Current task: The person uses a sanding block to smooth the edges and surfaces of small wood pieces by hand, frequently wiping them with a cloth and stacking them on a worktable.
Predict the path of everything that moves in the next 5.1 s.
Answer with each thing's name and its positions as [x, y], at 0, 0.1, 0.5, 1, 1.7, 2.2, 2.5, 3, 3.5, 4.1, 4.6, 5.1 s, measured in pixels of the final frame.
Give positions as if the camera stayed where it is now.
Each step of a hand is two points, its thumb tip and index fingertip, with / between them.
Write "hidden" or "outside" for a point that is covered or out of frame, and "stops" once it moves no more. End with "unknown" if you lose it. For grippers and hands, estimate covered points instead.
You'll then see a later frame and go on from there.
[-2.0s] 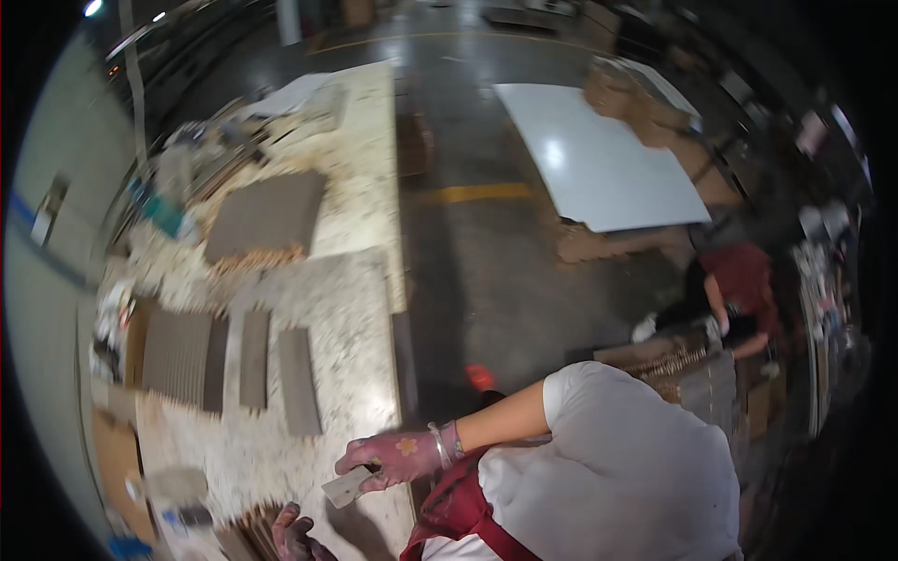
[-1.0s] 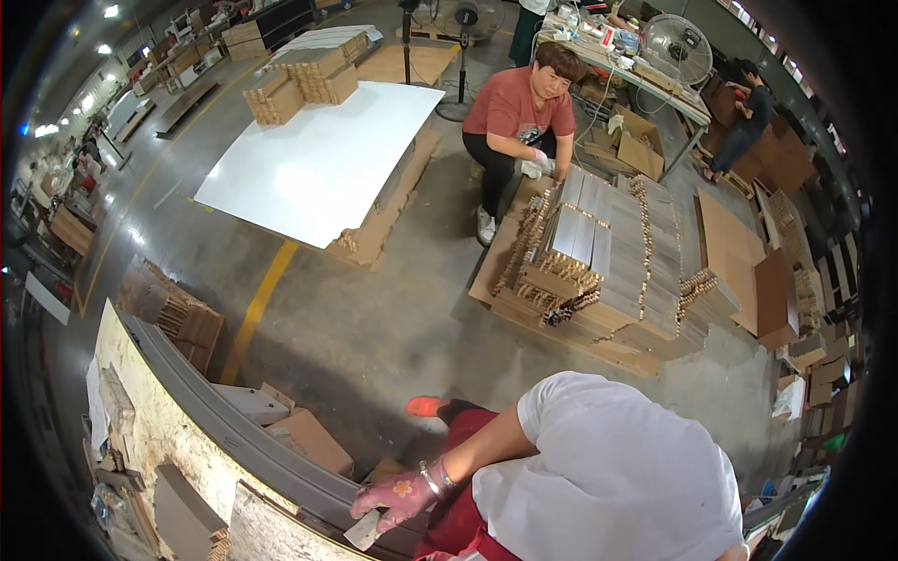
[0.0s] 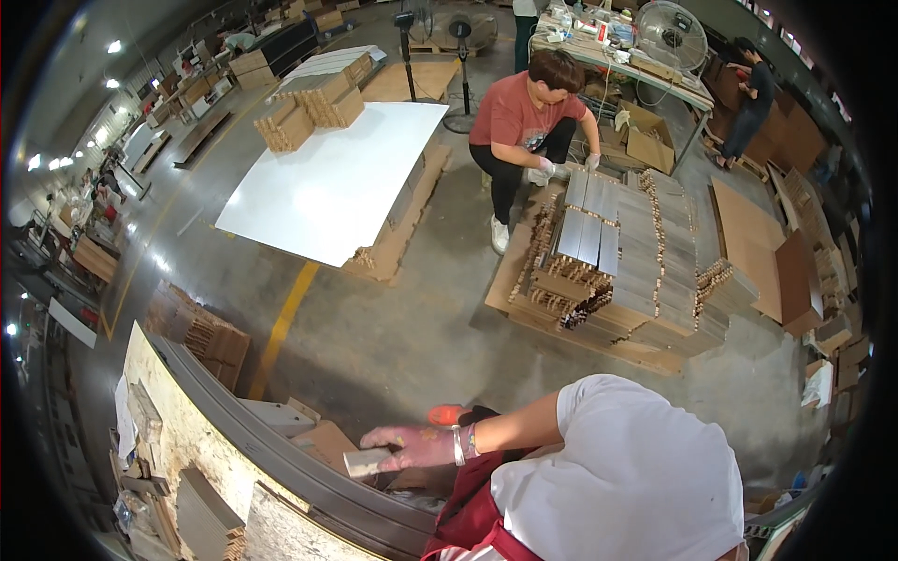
gray sanding block: [368, 461] [367, 439] [369, 426] [420, 280] [478, 227] [317, 463] [306, 532] [329, 492] [347, 507] [361, 500] outside hidden
right hand: [377, 469]/[362, 447] [376, 449]/[361, 423] [383, 437]/[367, 410] [433, 325]/[430, 262] [489, 283]/[479, 189] [349, 462]/[313, 429] [333, 542]/[294, 516] [354, 503]/[322, 472] [373, 514]/[339, 486] [385, 508]/[359, 499] outside unknown

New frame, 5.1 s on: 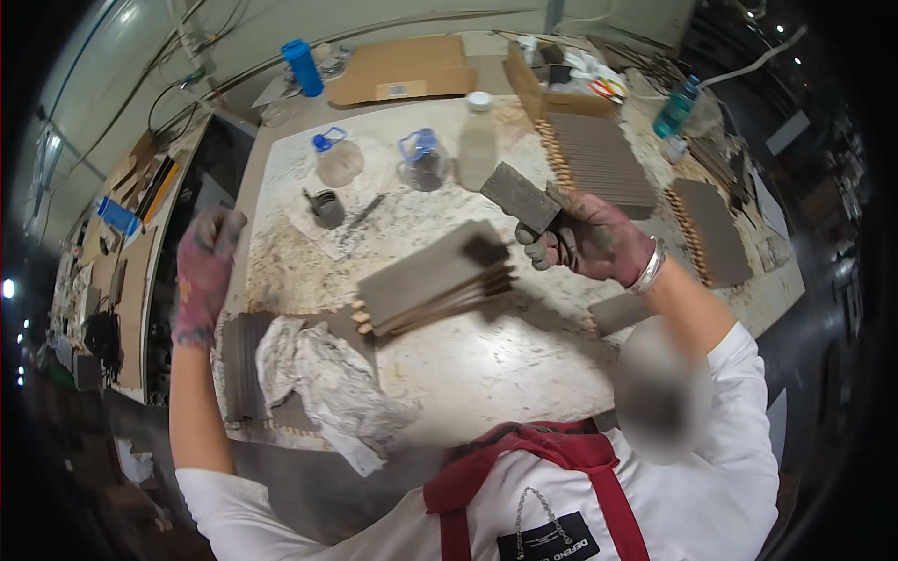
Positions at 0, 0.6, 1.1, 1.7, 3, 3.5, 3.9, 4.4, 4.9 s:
gray sanding block: [521, 198] [350, 186] [332, 187] [351, 190] [351, 188] [346, 193] [349, 189] stops
thin metal putty spatula: [313, 202] [324, 201] [309, 188] [309, 189] [314, 183] [325, 190] [327, 180] [334, 193] [329, 192]
left hand: [246, 221]/[244, 219] [318, 194]/[312, 196] [294, 185]/[299, 189] [288, 187]/[293, 184] [291, 187]/[297, 183] [313, 178]/[309, 165] [313, 182]/[314, 170] stops
right hand: [561, 189]/[533, 208] [366, 185]/[351, 169] [349, 180]/[331, 170] [352, 182]/[352, 181] [360, 178]/[350, 187] [342, 180]/[344, 187] [349, 175]/[350, 185] [349, 182]/[351, 184] [359, 181]/[357, 187]

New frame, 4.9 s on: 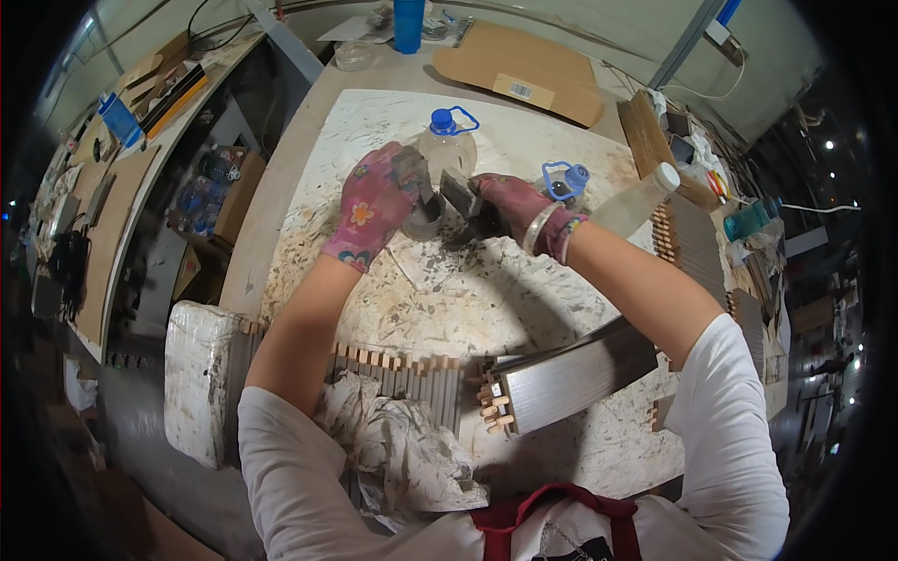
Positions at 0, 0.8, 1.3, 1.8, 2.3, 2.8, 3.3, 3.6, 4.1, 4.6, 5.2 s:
gray sanding block: [459, 194] [520, 197] [721, 452] [673, 521] [646, 521] outside outside outside outside [683, 525] [640, 555]
left hand: [415, 182]/[416, 159] [388, 194]/[398, 165] [668, 402]/[692, 380] [664, 393]/[681, 361] [679, 432]/[697, 405] [682, 479]/[701, 458] [682, 475]/[700, 453] [678, 459]/[694, 435] [653, 364]/[667, 338] [672, 375]/[678, 348] [678, 388]/[688, 360]
right hand: [469, 193]/[458, 197] [544, 205]/[526, 210] [723, 460]/[722, 447] [670, 531]/[667, 521] [645, 530]/[643, 517] outside/[628, 557] outside outside outside [682, 528]/[676, 527] [642, 559]/[636, 554]

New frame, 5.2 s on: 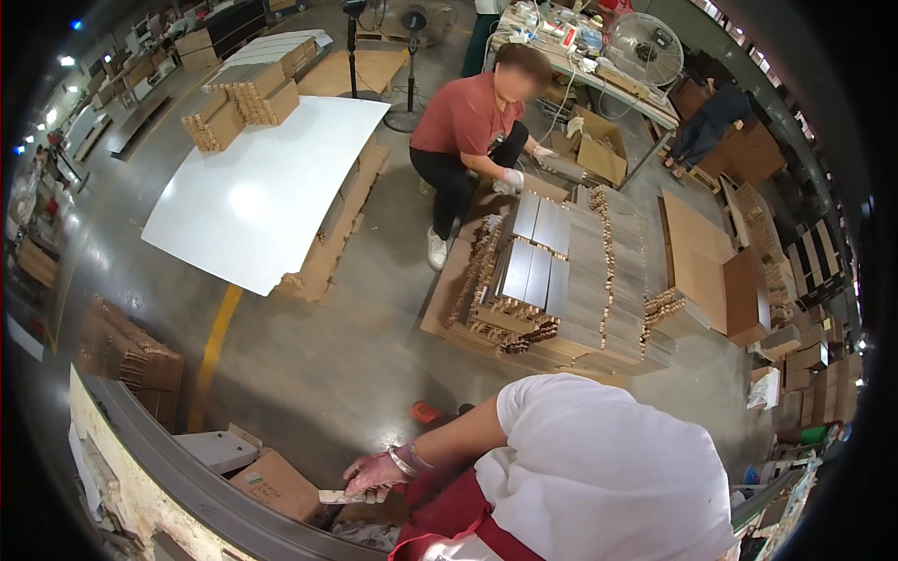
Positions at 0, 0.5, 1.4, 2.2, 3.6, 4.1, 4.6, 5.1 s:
gray sanding block: [345, 496] [322, 510] [271, 465] [263, 550] [314, 560] [309, 518] [305, 507] [309, 497]
right hand: [343, 492]/[349, 495] [323, 510]/[326, 512] [286, 468]/[267, 459] [282, 558]/[258, 538] outside/[313, 557] [317, 518]/[302, 518] [317, 507]/[302, 508] [321, 498]/[305, 499]

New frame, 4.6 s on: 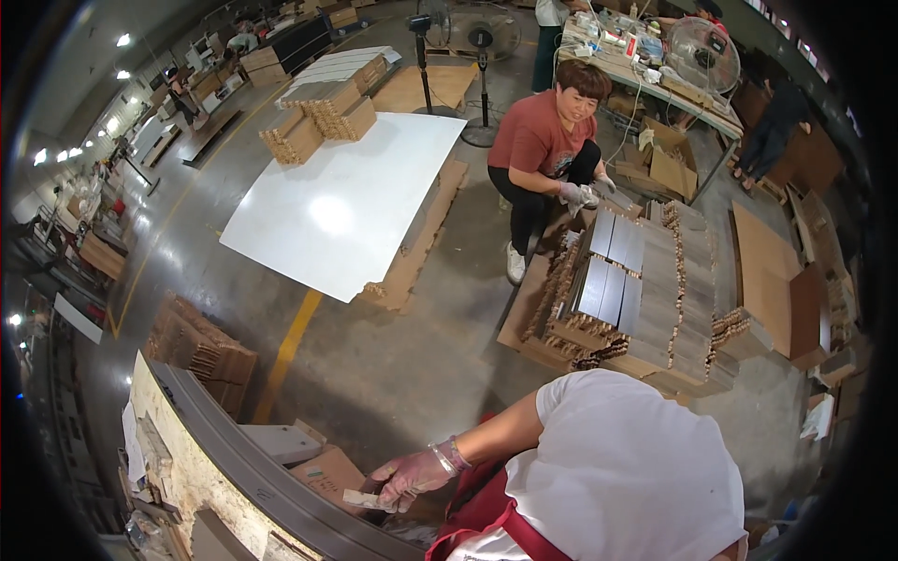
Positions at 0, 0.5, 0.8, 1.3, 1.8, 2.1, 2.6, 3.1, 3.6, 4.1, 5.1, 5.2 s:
gray sanding block: [368, 501] [374, 491] [375, 489] [385, 472] [393, 468] [395, 469] [402, 460] [411, 456] [408, 457] [436, 438] [379, 528] [373, 535]
right hand: [380, 501]/[364, 502] [386, 494]/[370, 494] [387, 492]/[370, 492] [395, 478]/[371, 467] [403, 472]/[382, 464] [404, 472]/[385, 467] [407, 460]/[392, 454] [415, 457]/[402, 457] [414, 458]/[404, 457] [452, 434]/[436, 439] [393, 523]/[382, 522] [385, 533]/[374, 524]

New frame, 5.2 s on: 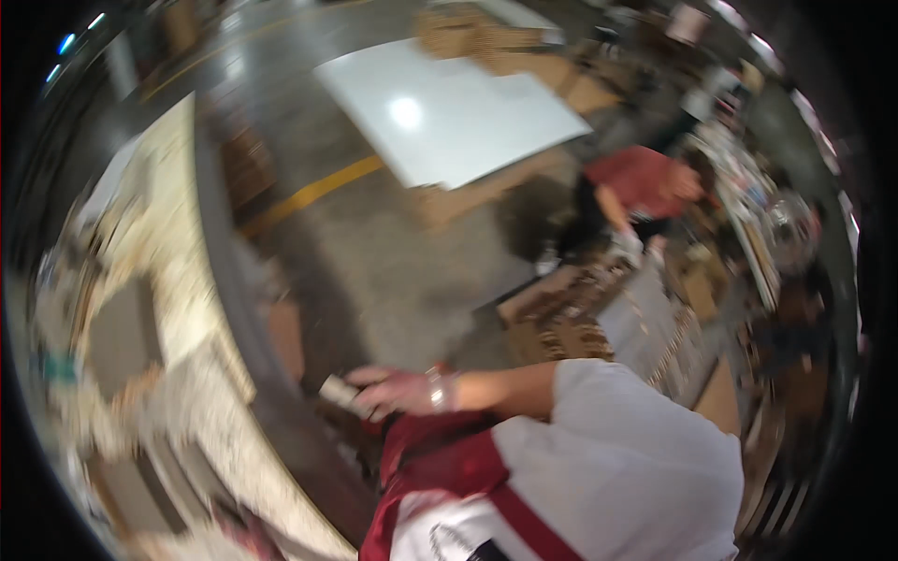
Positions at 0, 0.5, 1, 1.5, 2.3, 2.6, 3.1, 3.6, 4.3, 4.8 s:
gray sanding block: [344, 396] [402, 360] [446, 337] [445, 324] [371, 358] [382, 348] [361, 366] [391, 361] [459, 314] [417, 337]
left hand: [241, 503]/[211, 495] [229, 465]/[195, 451] [219, 434]/[196, 419] [209, 438]/[192, 418] stops
right hand: [365, 399]/[348, 385] [410, 362]/[395, 355] [453, 339]/[437, 331] [455, 332]/[438, 322] [388, 368]/[370, 339] [396, 358]/[379, 333] [376, 378]/[357, 353] [403, 365]/[387, 344] [473, 330]/[461, 306] [432, 347]/[419, 323]

